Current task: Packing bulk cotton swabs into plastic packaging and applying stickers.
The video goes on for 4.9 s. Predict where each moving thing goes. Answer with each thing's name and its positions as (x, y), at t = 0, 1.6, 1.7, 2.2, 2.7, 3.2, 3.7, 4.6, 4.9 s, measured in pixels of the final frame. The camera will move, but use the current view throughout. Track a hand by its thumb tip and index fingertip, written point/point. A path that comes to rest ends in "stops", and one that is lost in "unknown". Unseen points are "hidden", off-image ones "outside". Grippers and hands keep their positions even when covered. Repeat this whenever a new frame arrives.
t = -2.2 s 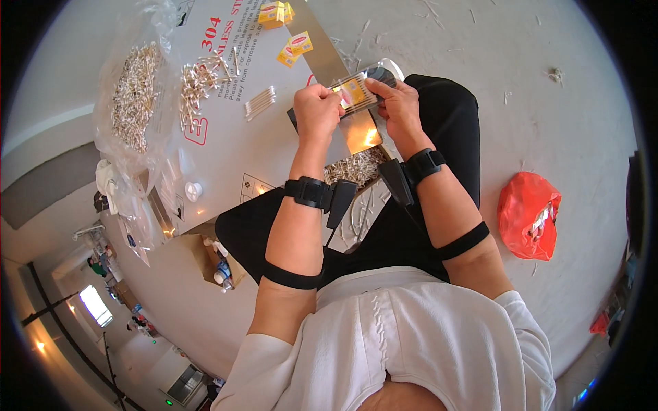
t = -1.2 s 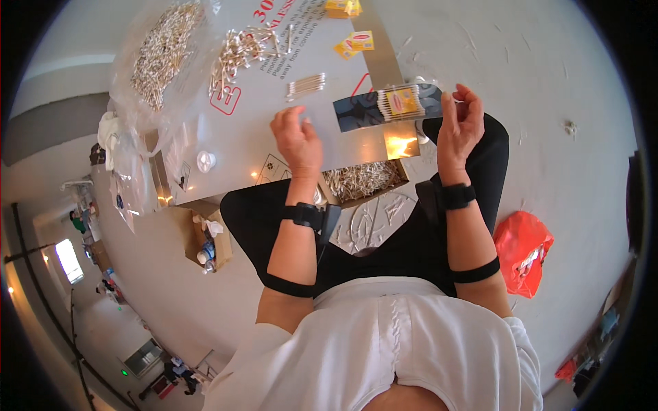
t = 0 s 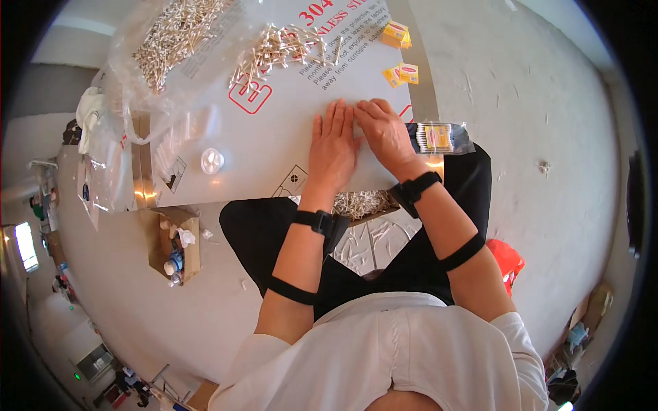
row of wooden cotton swabs: (356, 125) (352, 140) (349, 140) (349, 140) (353, 139) (351, 139) stops
small bunch of loose cotton swabs: hidden (331, 96) (331, 96) (330, 96) (349, 101) (352, 113) stops
left hand: (358, 138)/(348, 108) (303, 84)/(300, 81) (311, 86)/(312, 80) (328, 117)/(325, 90) (343, 113)/(335, 111) (342, 47)/(340, 42) (316, 75)/(313, 73) (305, 94)/(302, 89) (289, 69)/(290, 60)
right hand: (365, 125)/(357, 110) (371, 150)/(363, 134) stops

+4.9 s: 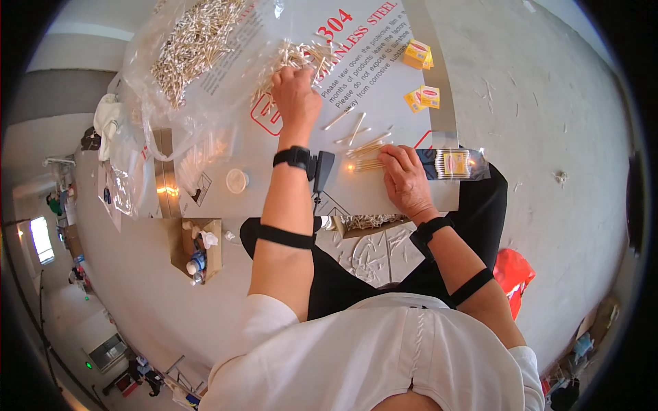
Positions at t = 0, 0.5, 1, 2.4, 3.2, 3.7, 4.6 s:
left hand: (310, 86)/(310, 77) (329, 104)/(327, 100) (358, 134)/(359, 129) (353, 140)/(341, 115) (335, 145)/(334, 122) (365, 155)/(354, 134) (367, 179)/(369, 176)

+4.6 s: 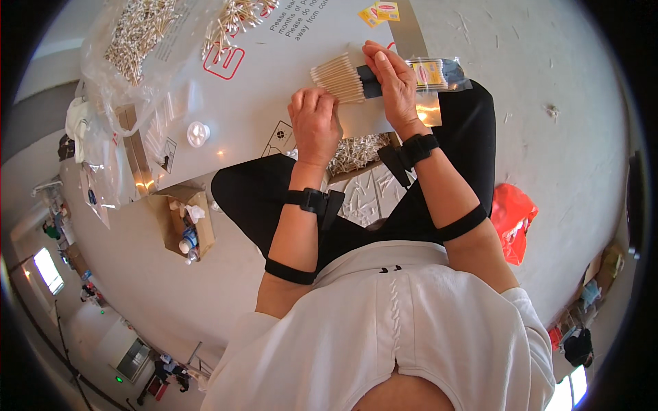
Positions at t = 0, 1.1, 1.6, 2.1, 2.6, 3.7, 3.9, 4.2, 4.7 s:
left hand: (333, 106)/(334, 102) (362, 108)/(321, 71) (310, 67)/(289, 48) (280, 70)/(279, 50) (346, 104)/(308, 73) (287, 68)/(283, 48) (276, 94)/(270, 78) (317, 122)/(308, 99) (363, 115)/(335, 75)
right hand: (379, 53)/(365, 46) (381, 54)/(366, 47) (368, 52)/(361, 38) (370, 49)/(357, 39) (401, 84)/(393, 72) (381, 48)/(371, 38) (414, 79)/(404, 73) (382, 125)/(379, 118) (380, 115)/(376, 105)

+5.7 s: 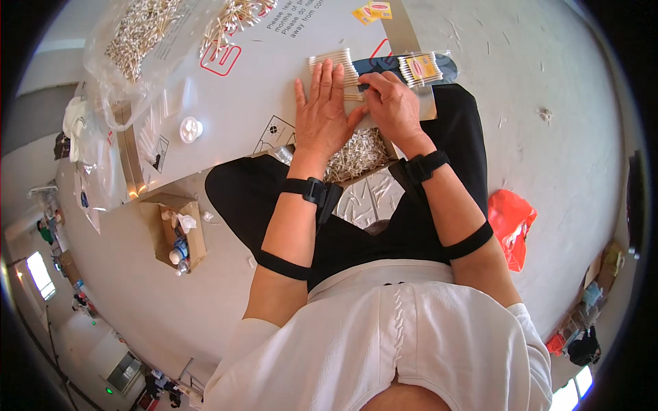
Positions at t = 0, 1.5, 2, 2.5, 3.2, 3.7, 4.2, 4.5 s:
row of wooden cotton swabs: (337, 78) (338, 76) (338, 77) (343, 81) (342, 87) (343, 90) (339, 91) (350, 87)
right hand: (371, 90)/(363, 82) (364, 78)/(358, 72) (362, 69)/(354, 63) (361, 61)/(351, 51) (342, 62)/(335, 51) (362, 44)/(356, 39) (358, 66)/(352, 52) (365, 62)/(358, 48)

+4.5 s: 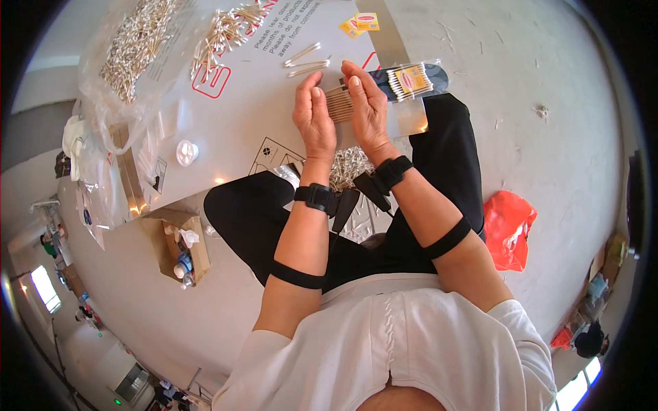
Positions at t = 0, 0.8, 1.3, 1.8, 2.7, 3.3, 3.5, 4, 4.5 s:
row of wooden cotton swabs: (339, 105) (365, 91) (366, 89) (367, 89) (383, 88) (383, 85) (387, 84) (397, 84) hidden
left hand: (318, 85)/(320, 72) (370, 108)/(353, 70) (374, 116)/(351, 76) unknown
right hand: (353, 77)/(346, 63) (384, 100)/(374, 66) (398, 101)/(405, 58) (374, 129)/(371, 85) (421, 81)/(437, 54) (422, 61)/(415, 53) (421, 63)/(414, 54) (423, 64)/(416, 56) (383, 73)/(384, 65)

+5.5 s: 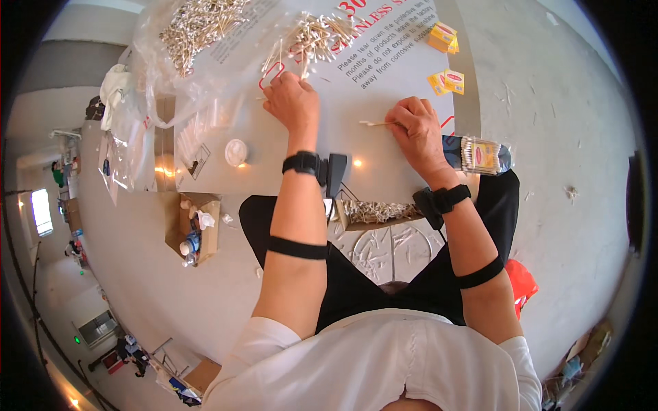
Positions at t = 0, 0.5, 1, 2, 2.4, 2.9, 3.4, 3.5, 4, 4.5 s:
few spare cotton swabs: (378, 123) (380, 152) stops
left hand: (302, 83)/(295, 82) (330, 95)/(331, 91) (320, 71)/(320, 65) (336, 112)/(322, 98) (336, 101)/(330, 94) (350, 143)/(345, 143) (338, 125)/(328, 115) (339, 126)/(332, 118) (351, 98)/(347, 94) (358, 81)/(357, 81)
right hand: (392, 126)/(392, 120) (394, 151)/(396, 147) stops

